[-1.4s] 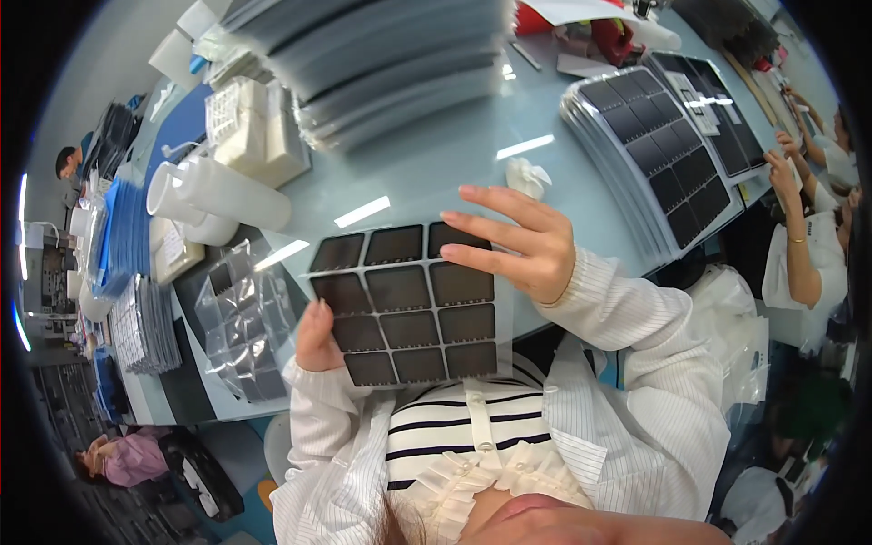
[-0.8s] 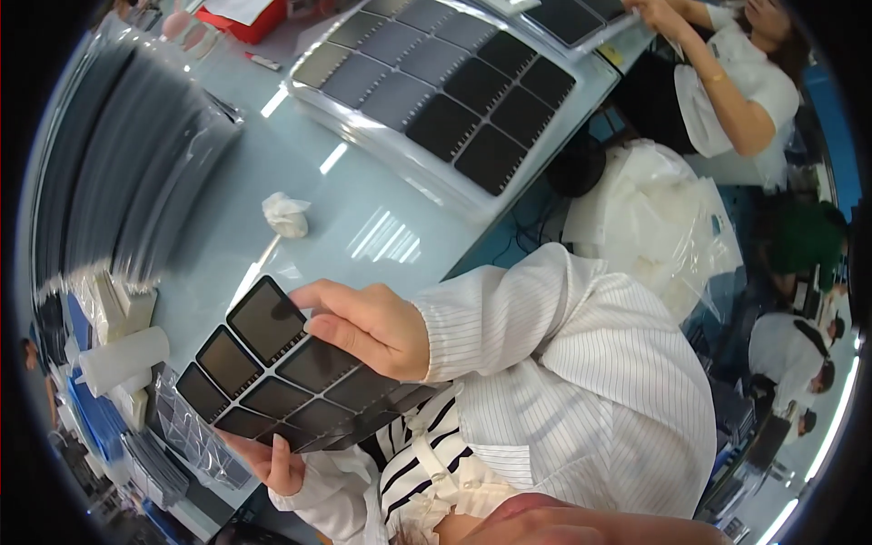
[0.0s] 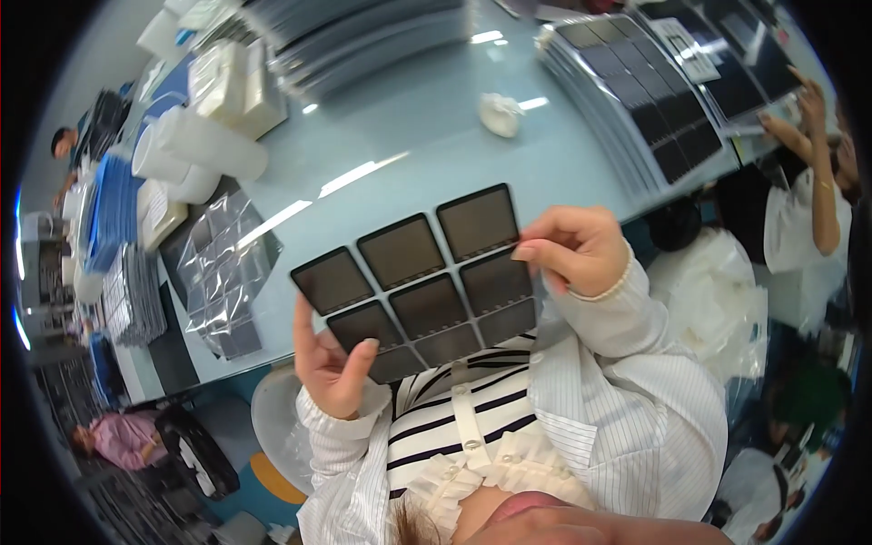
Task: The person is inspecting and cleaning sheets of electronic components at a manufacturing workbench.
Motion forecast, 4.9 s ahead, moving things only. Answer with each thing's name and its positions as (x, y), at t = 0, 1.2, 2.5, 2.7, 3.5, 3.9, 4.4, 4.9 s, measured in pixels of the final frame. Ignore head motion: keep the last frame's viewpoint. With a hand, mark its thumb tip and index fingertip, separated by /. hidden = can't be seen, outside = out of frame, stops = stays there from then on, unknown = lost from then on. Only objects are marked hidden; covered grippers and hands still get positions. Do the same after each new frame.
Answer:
clear sheet of black panels: (425, 300) (449, 237) (437, 236) (434, 246) (411, 269) (385, 284) (370, 285) (341, 292)
white plastic waste bucket: (283, 425) (283, 425) (320, 452) (317, 453) (257, 429) stops
left hand: (363, 344)/(300, 291) (278, 340)/(225, 335) (333, 408)/(308, 411) (333, 411)/(307, 414) (287, 329)/(295, 304) (293, 311)/(308, 321) (282, 318)/(294, 330) (260, 327)/(273, 332)
right hand: (523, 249)/(522, 250) (521, 182)/(517, 183) (507, 174)/(493, 170) (500, 182)/(490, 180) (484, 190)/(480, 194) (496, 234)/(510, 245) (477, 234)/(494, 244) (444, 250)/(456, 256)

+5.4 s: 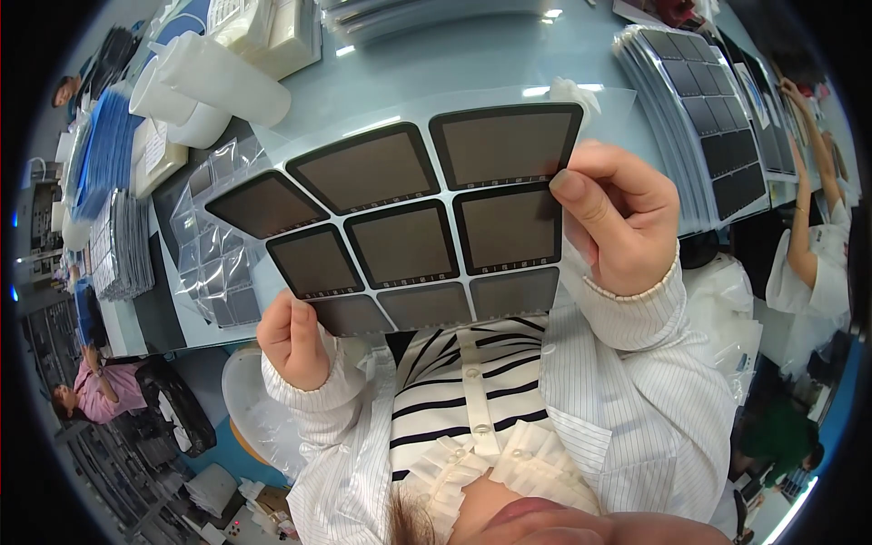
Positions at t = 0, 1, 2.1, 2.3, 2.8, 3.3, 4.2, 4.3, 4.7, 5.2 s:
clear sheet of black panels: (402, 238) (479, 227) (447, 181) (427, 187) (361, 198) (331, 190) (358, 184) (374, 175) (436, 167) (488, 129)
small black rectangular panel: hidden hidden (454, 262) (434, 264) (380, 272) (355, 263) (381, 277) (395, 271) (446, 261) (489, 189)
left hand: (294, 307)/(316, 293) (345, 304)/(355, 325) (330, 308)/(345, 327) (318, 309)/(335, 329) (275, 313)/(298, 329) (248, 315)/(279, 305) (273, 309)/(294, 303) (276, 309)/(298, 304) (315, 310)/(337, 308) (340, 301)/(347, 271)
right hand: (558, 182)/(547, 171) (625, 170)/(612, 159) (631, 113)/(612, 82) (619, 109)/(598, 80) (556, 106)/(528, 75) (527, 82)/(491, 56) outside outside (641, 7)/outside outside

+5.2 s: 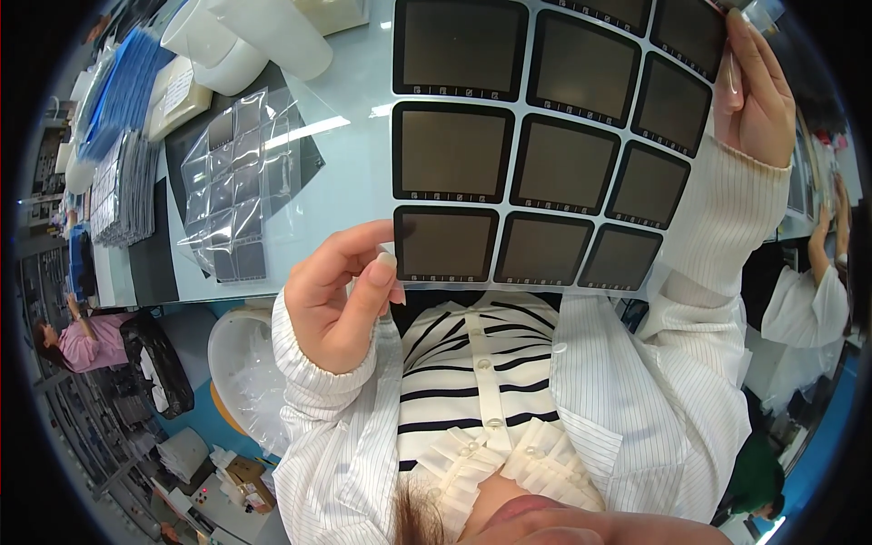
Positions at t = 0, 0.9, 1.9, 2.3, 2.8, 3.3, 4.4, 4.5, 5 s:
clear sheet of black panels: (572, 109) (441, 102) (468, 184) (468, 190) (470, 194) (465, 178) (468, 182) (471, 185) (452, 208)
small black rectangular panel: (564, 165) (445, 171) (468, 254) (471, 258) (473, 257) (465, 226) (466, 227) (467, 234) (453, 268)
left hand: (381, 259)/(389, 230) (288, 254)/(297, 195) (352, 303)/(353, 244) (358, 313)/(354, 250) (364, 311)/(364, 251) (403, 274)/(392, 228) (456, 309)/(426, 251) (461, 303)/(427, 240) (466, 275)/(442, 245)
right hand: (748, 26)/(726, 7) outside (579, 77)/(561, 80) (574, 82)/(559, 89) (563, 98)/(553, 105) (539, 102)/(537, 115) (513, 251)/(505, 219) (517, 261)/(508, 225) (504, 280)/(483, 251)

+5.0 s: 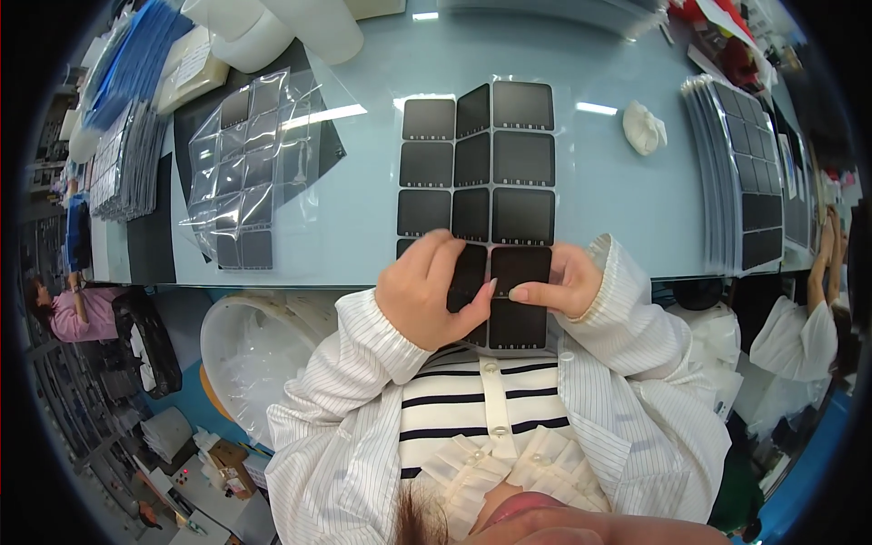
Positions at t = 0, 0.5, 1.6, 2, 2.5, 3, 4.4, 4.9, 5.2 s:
clear sheet of black panels: (473, 214) (478, 233) (466, 228) (467, 227) (468, 219) (480, 165) stops
clear plastic backing film: (249, 166) (249, 166) (249, 166) (249, 166) (242, 161) (110, 197) (342, 382) (337, 404) (248, 370)
small black rectangular panel: (467, 275) (245, 270) hidden hidden hidden hidden hidden hidden hidden
small black rectangular panel: (234, 109) (234, 109) (234, 109) (234, 109) (223, 107) (87, 150) hidden (457, 292) (518, 208)
left hand: (479, 283)/(459, 251) (230, 287)/(241, 293) (146, 281)/(146, 280) (130, 210)/(124, 204) (185, 143)/(174, 145) (78, 240)/(80, 216) (292, 330)/(352, 288) (261, 315)/(299, 265) (180, 344)/(166, 316)
right hand: (519, 292)/(498, 260) (535, 310)/(519, 270) (520, 311)/(507, 273) (521, 315)/(509, 276) (519, 308)/(506, 269) (590, 220)/(607, 184) (404, 356)/(355, 288) (462, 356)/(418, 281) (518, 254)/(495, 173)

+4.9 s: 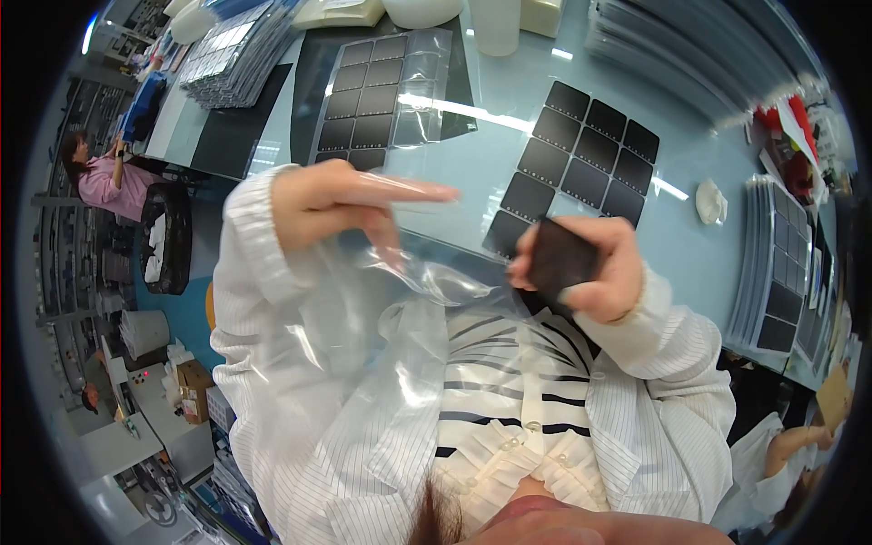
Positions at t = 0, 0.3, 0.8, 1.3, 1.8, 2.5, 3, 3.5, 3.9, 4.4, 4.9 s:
clear sheet of black panels: (585, 181) (585, 181) (585, 181) (585, 181) (585, 181) (585, 181) (585, 181) (549, 210) stops
crumpled white wiping cloth: (711, 203) (711, 203) (711, 203) (711, 203) (711, 203) (711, 203) (703, 199) (699, 196) (554, 231) (631, 149) (568, 203)
clear plastic backing film: (381, 341) (287, 284) (283, 316) hidden hidden hidden hidden hidden hidden hidden hidden
small black rectangular panel: (563, 259) (610, 223) (602, 227) (574, 230) (567, 220) (565, 221) (565, 221) (523, 248) (521, 249) (534, 246) (530, 246)
left hand: (374, 214)/(434, 186) (227, 231)/(225, 200) (221, 300)/(194, 297) (466, 169)/(477, 143) (509, 178)/(535, 153) (496, 180)/(489, 143) (491, 208)/(477, 156) (444, 221)/(450, 185) (444, 218)/(450, 185) (453, 217)/(461, 183) (451, 218)/(458, 184)
right hand: (574, 296)/(530, 241) (606, 254)/(605, 187) (595, 250)/(610, 195) (576, 257)/(592, 230) (568, 247)/(585, 223) (602, 248)/(619, 210) (693, 197)/(713, 183) (693, 197)/(705, 184) (572, 227)/(574, 213) (602, 164)/(613, 156) (582, 199)/(595, 187)

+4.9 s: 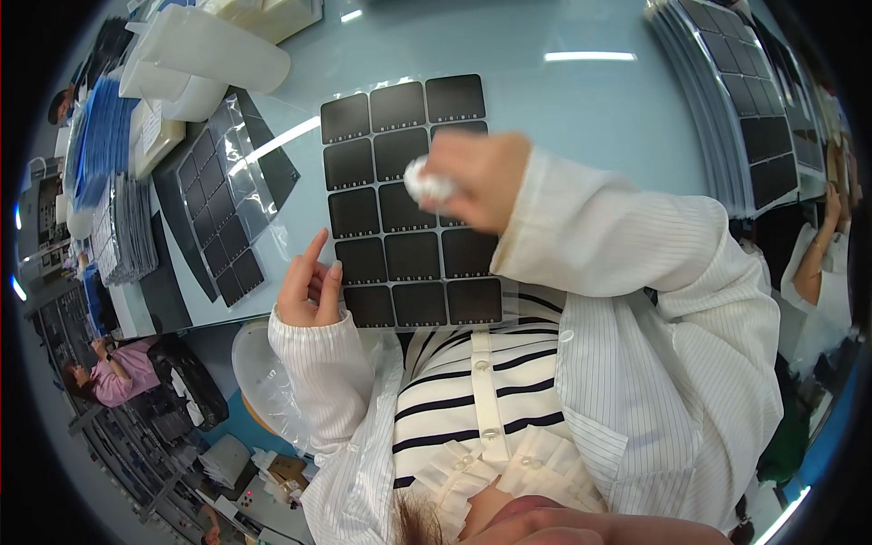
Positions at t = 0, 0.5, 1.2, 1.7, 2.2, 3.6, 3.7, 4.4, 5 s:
crumpled white wiping cloth: (428, 183) (467, 134) (433, 233) (408, 242) (388, 74) (385, 88) (376, 109) (385, 73) (407, 266)
right hand: (440, 168)/(448, 144) (468, 149)/(475, 130) (458, 223)/(464, 217) (427, 230)/(424, 216) (377, 118)/(383, 95) (385, 96)/(393, 78) (382, 121)/(389, 101) (380, 99)/(389, 79) (420, 249)/(422, 225)

